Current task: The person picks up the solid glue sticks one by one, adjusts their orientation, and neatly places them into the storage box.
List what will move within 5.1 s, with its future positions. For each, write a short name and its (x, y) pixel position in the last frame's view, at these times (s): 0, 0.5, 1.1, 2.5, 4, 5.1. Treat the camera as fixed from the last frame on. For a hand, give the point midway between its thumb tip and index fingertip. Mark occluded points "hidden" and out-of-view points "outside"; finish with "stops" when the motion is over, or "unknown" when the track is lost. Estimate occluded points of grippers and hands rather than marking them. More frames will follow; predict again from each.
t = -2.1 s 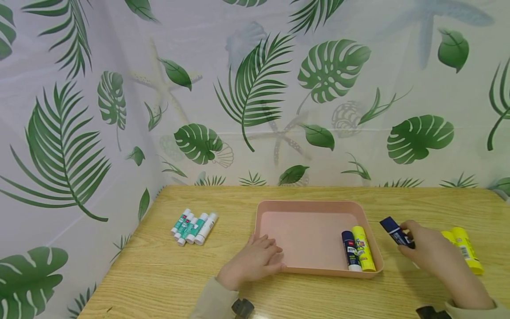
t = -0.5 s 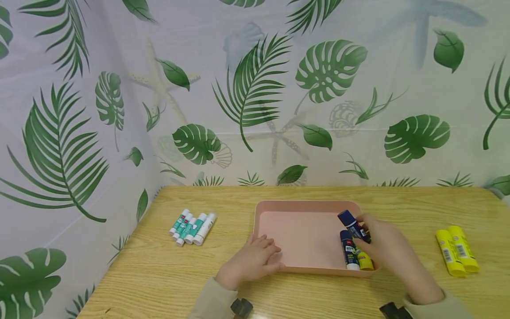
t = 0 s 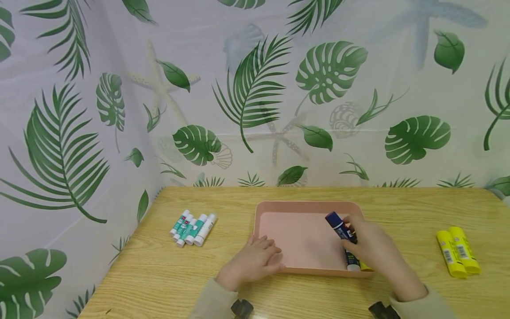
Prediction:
navy blue glue stick: (341, 230) (333, 235) (327, 242) (325, 254) (336, 250) (341, 253)
right hand: (342, 226) (334, 230) (327, 236) (328, 248) (332, 248) (334, 236)

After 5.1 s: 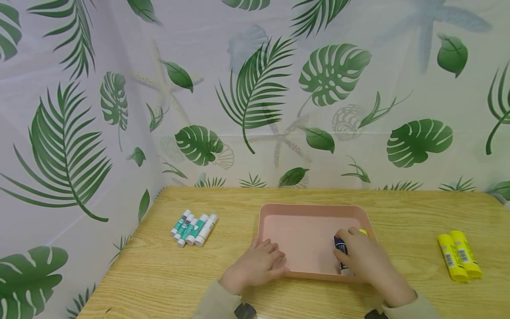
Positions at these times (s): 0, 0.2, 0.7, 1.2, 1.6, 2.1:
right hand: (335, 237) (333, 230) (330, 228) (333, 227) (346, 226) (372, 226)

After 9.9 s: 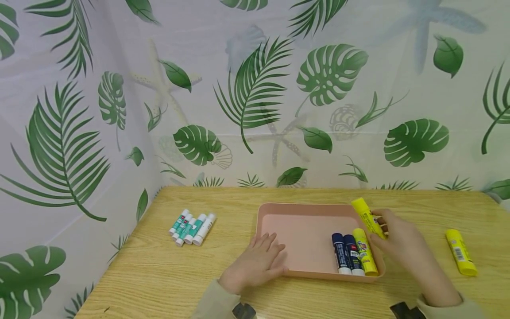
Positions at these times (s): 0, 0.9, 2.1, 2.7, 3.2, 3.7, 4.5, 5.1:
yellow glue stick: (370, 221) (338, 219) (318, 244) (316, 249) (314, 254) (315, 255) (320, 253) (325, 253)
right hand: (368, 219) (339, 215) (321, 238) (319, 244) (318, 249) stops

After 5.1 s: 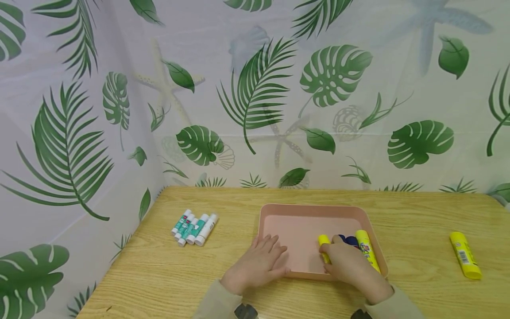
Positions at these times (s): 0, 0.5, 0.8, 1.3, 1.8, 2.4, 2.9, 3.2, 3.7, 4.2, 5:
right hand: (323, 253) (325, 252) (326, 251) (325, 239) (321, 230) (320, 228) (318, 226) (317, 226) (329, 225) (365, 221) (410, 212)

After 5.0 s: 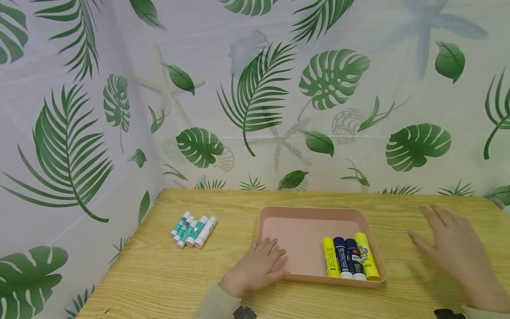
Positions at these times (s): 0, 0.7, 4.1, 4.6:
right hand: (409, 214) (430, 220) unknown

